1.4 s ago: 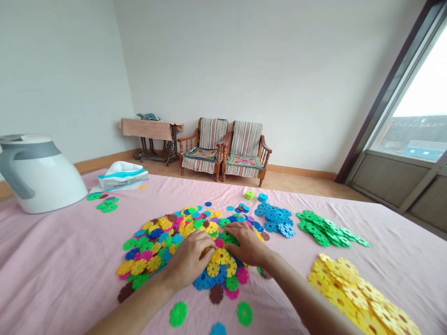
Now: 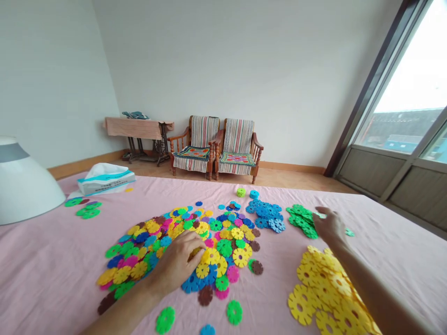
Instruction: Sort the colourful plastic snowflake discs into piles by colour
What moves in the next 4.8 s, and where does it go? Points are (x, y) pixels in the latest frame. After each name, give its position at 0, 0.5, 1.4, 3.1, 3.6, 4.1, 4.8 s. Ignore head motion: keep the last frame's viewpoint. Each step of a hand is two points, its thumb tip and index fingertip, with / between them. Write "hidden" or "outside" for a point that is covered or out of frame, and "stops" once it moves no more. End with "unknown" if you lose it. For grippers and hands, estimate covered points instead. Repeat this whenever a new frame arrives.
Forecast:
green snowflake disc: (224, 248) (224, 246) (294, 222) hidden hidden hidden hidden
green snowflake disc: hidden hidden hidden (233, 228) (259, 221) hidden hidden
right hand: (312, 211)/(309, 209) (225, 252)/(218, 242) (295, 220)/(294, 224) (240, 234)/(234, 226) (262, 221)/(262, 222) (305, 212)/(301, 212) (238, 221)/(235, 228)

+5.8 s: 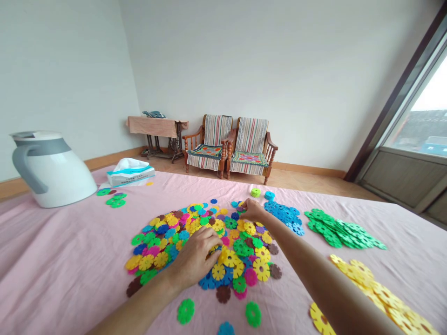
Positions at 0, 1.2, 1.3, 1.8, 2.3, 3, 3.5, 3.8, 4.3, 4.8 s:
green snowflake disc: (241, 248) (241, 248) (241, 248) (241, 248) (242, 248) (354, 229) hidden hidden hidden hidden
green snowflake disc: hidden (232, 222) (232, 222) (232, 222) (232, 222) (232, 222) (232, 222) (231, 221) (248, 224) (360, 237)
right hand: (239, 208)/(242, 207) (326, 215)/(323, 214) (311, 217)/(308, 216) (246, 254)/(235, 249) (245, 253)/(241, 248) (355, 220)/(356, 225) (254, 229)/(250, 229) (234, 226)/(229, 220) (249, 224)/(249, 224) (354, 234)/(356, 236)

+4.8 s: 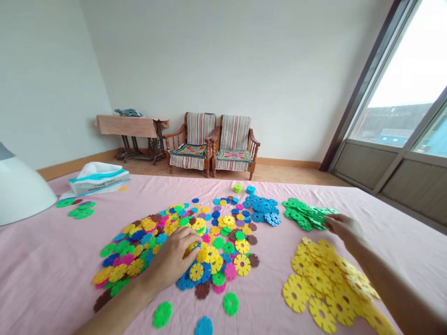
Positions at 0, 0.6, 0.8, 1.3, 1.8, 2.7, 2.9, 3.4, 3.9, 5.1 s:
yellow snowflake disc: hidden hidden hidden hidden (228, 259) (230, 250) (240, 259) hidden hidden hidden
yellow snowflake disc: hidden hidden hidden hidden hidden hidden hidden (244, 244) (241, 245) (237, 261)
left hand: (198, 247)/(204, 246) (198, 246)/(204, 245) (196, 246)/(204, 246) (208, 267)/(219, 250) (220, 269)/(224, 256) (228, 246)/(234, 243) (235, 256)/(239, 250) (248, 284)/(257, 268) (237, 268)/(244, 270) (237, 265)/(238, 259)
right hand: (322, 218)/(323, 220) (310, 214)/(309, 214) (271, 230)/(269, 232) (251, 255)/(246, 258) (245, 264)/(234, 255) (250, 258)/(244, 247) (245, 263)/(242, 257) (285, 238)/(288, 249) (246, 256)/(233, 237) (248, 262)/(247, 262)

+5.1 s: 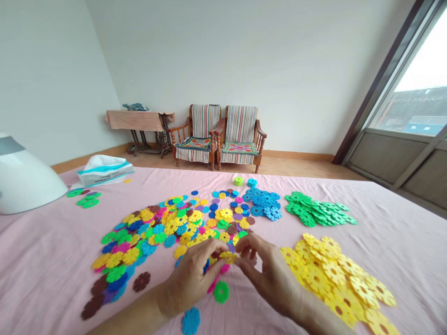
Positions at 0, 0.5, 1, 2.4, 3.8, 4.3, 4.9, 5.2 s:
yellow snowflake disc: (228, 256) (289, 254) hidden hidden hidden hidden hidden hidden
yellow snowflake disc: hidden (240, 242) (239, 243) (284, 253) hidden hidden hidden hidden
blue snowflake disc: hidden hidden (200, 259) (182, 264) (271, 200) hidden hidden hidden
blue snowflake disc: hidden hidden hidden (192, 262) (192, 262) (192, 262) (190, 258) (243, 211)
left hand: (227, 260)/(229, 255) (212, 239)/(215, 231) (200, 227)/(202, 221) (174, 274)/(187, 261) (189, 220)/(192, 221) (184, 216)/(186, 216) stops
right hand: (239, 258)/(237, 257) (290, 238)/(291, 246) (247, 245)/(242, 245) (284, 234)/(286, 244) (270, 198)/(270, 201) (208, 258)/(203, 253) (193, 261)/(194, 262) (248, 211)/(247, 215)

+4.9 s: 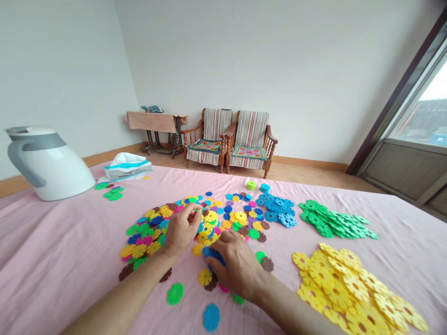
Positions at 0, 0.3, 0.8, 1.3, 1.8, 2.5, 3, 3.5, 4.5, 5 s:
blue snowflake disc: (212, 254) (260, 214) hidden hidden hidden hidden hidden hidden hidden hidden
blue snowflake disc: hidden (216, 266) (216, 266) (215, 267) (255, 218) hidden hidden hidden hidden hidden
blue snowflake disc: hidden hidden hidden hidden hidden hidden hidden (204, 225) (269, 219) hidden
left hand: (200, 212)/(202, 212) (201, 212)/(201, 212) (200, 212)/(201, 212) (201, 213)/(204, 214) (211, 233)/(211, 223) (202, 223)/(209, 224) (212, 237)/(212, 231) (204, 226)/(204, 234) (219, 231)/(216, 234) (222, 229)/(219, 233)
right hand: (212, 258)/(213, 259) (263, 214)/(263, 218) (257, 221)/(256, 225) (218, 281)/(216, 265) (260, 221)/(260, 222) (260, 213)/(257, 214) (247, 225)/(244, 229) (243, 229)/(240, 234) (267, 209)/(264, 218) (238, 237)/(236, 240)

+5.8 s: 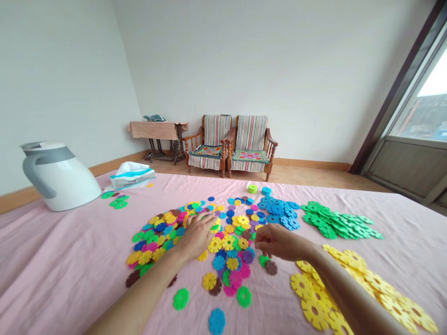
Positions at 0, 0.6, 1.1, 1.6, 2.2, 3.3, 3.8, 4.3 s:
yellow snowflake disc: hidden hidden hidden (229, 242) (228, 242) (314, 298) hidden hidden
left hand: (208, 231)/(221, 220) (223, 233)/(223, 238) (229, 240)/(229, 245) (217, 252)/(221, 242) (217, 234)/(216, 242) (214, 229)/(219, 224) (214, 237)/(218, 228) (216, 236)/(217, 231)
right hand: (260, 247)/(265, 253) (244, 242)/(241, 241) (237, 244)/(236, 243) (280, 252)/(286, 262) (230, 248)/(223, 235) (285, 259)/(288, 264) (248, 233)/(243, 219) (243, 238)/(242, 232)

